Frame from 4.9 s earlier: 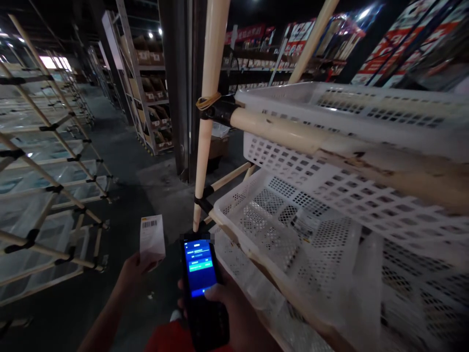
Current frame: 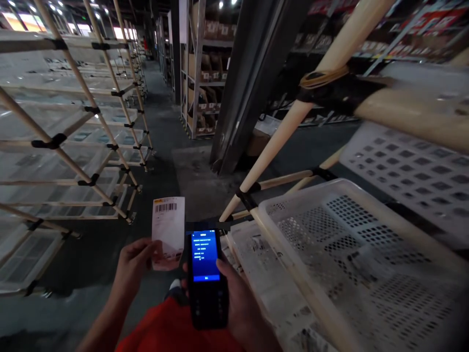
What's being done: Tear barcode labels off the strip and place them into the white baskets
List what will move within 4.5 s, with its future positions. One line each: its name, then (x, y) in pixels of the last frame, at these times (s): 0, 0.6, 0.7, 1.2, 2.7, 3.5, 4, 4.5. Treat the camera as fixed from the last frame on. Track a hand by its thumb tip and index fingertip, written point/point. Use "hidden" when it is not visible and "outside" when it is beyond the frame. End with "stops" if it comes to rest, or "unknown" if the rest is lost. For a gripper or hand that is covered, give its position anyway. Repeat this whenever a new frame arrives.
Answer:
left hand: (160, 242)/(158, 251) (166, 240)/(163, 251) stops
right hand: (215, 255)/(194, 256) (220, 258)/(200, 254) (222, 258)/(202, 253) (218, 270)/(205, 255) (211, 275)/(202, 259) (215, 284)/(204, 255) (220, 283)/(207, 254) (216, 281)/(205, 256)

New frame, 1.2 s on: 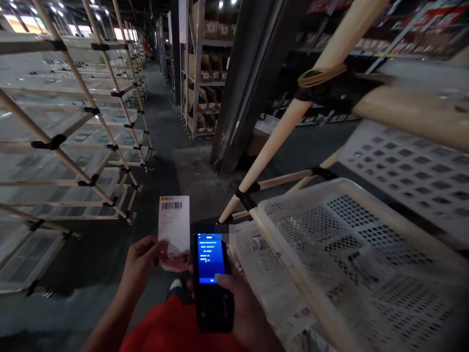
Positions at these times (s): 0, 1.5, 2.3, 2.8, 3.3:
right hand: (215, 270)/(203, 256) (208, 275)/(199, 259) (212, 284)/(202, 255) (216, 283)/(204, 254) (213, 281)/(202, 256)

